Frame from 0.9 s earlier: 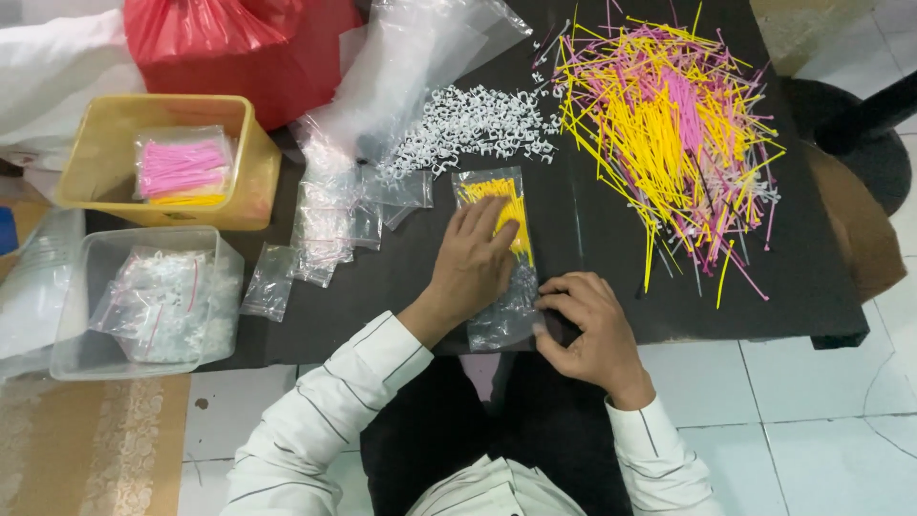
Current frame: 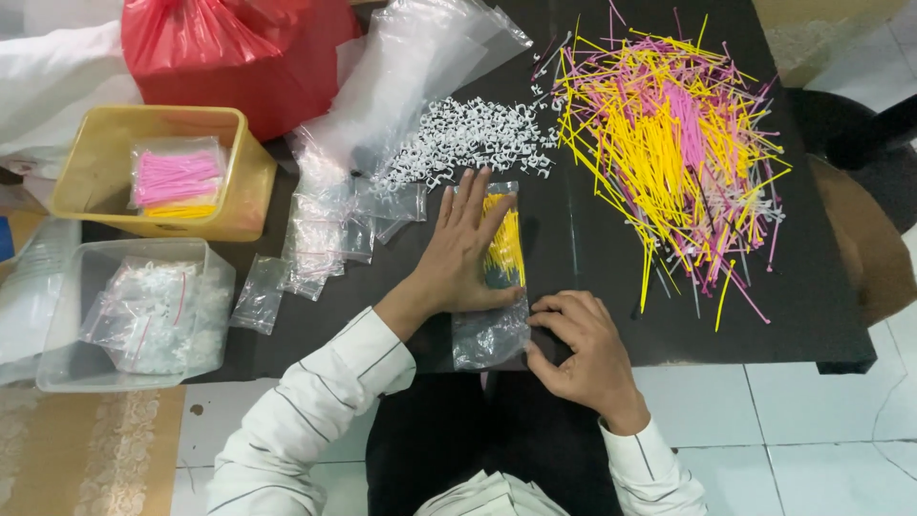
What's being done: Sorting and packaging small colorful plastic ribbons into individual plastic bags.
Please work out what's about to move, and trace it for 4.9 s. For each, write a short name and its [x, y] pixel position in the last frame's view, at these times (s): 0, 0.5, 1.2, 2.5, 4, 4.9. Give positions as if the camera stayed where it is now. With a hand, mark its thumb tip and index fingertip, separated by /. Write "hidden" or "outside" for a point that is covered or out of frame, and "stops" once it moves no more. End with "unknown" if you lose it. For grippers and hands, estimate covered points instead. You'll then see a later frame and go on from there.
clear plastic bag of yellow ribbons: [490, 267] [496, 262] [491, 248] [491, 265] [178, 138] [172, 180]
left hand: [520, 291]/[516, 197] [534, 283]/[526, 193] [503, 252]/[502, 238] [460, 296]/[439, 258] [100, 167]/[116, 162] [539, 303]/[548, 254]
right hand: [527, 343]/[529, 327] [531, 340]/[529, 324] [528, 333]/[528, 324] [518, 286]/[534, 255] [213, 177]/[215, 195] [548, 309]/[541, 295]

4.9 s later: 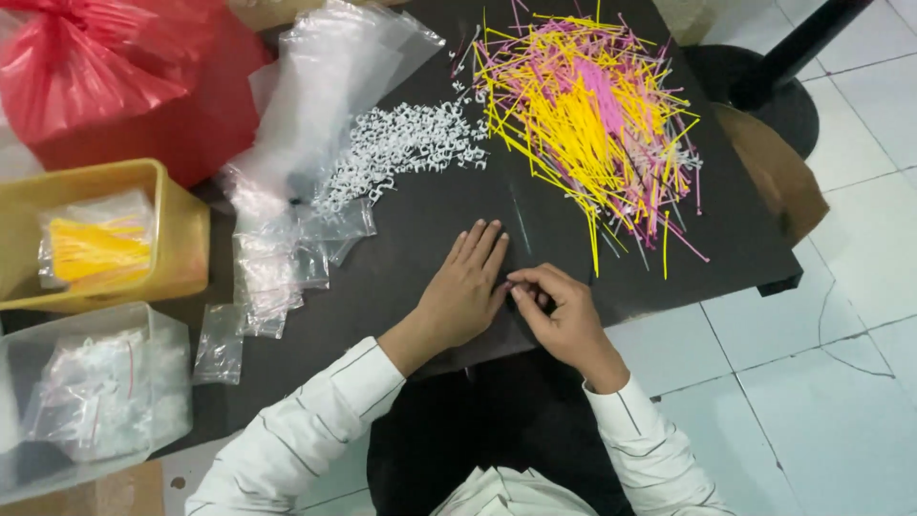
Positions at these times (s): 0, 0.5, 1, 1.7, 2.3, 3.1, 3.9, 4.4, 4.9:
bunch of yellow ribbons: hidden hidden [578, 124] [576, 123] [586, 111] [567, 104] [534, 127] [525, 124] [511, 113]
left hand: [506, 287]/[504, 240] [544, 237]/[542, 194] [539, 220]/[538, 184] [538, 217]/[535, 182] [536, 219]/[535, 183] [578, 119]/[580, 119] [521, 99]/[534, 99] [510, 93]/[522, 91] [501, 94]/[516, 99]
right hand: [515, 290]/[506, 278] [583, 197]/[586, 190] [566, 153]/[600, 145] [571, 149]/[592, 145] [594, 127]/[603, 132] [569, 150]/[581, 140] [555, 132]/[559, 125] [529, 164]/[546, 168] [564, 182]/[579, 204]

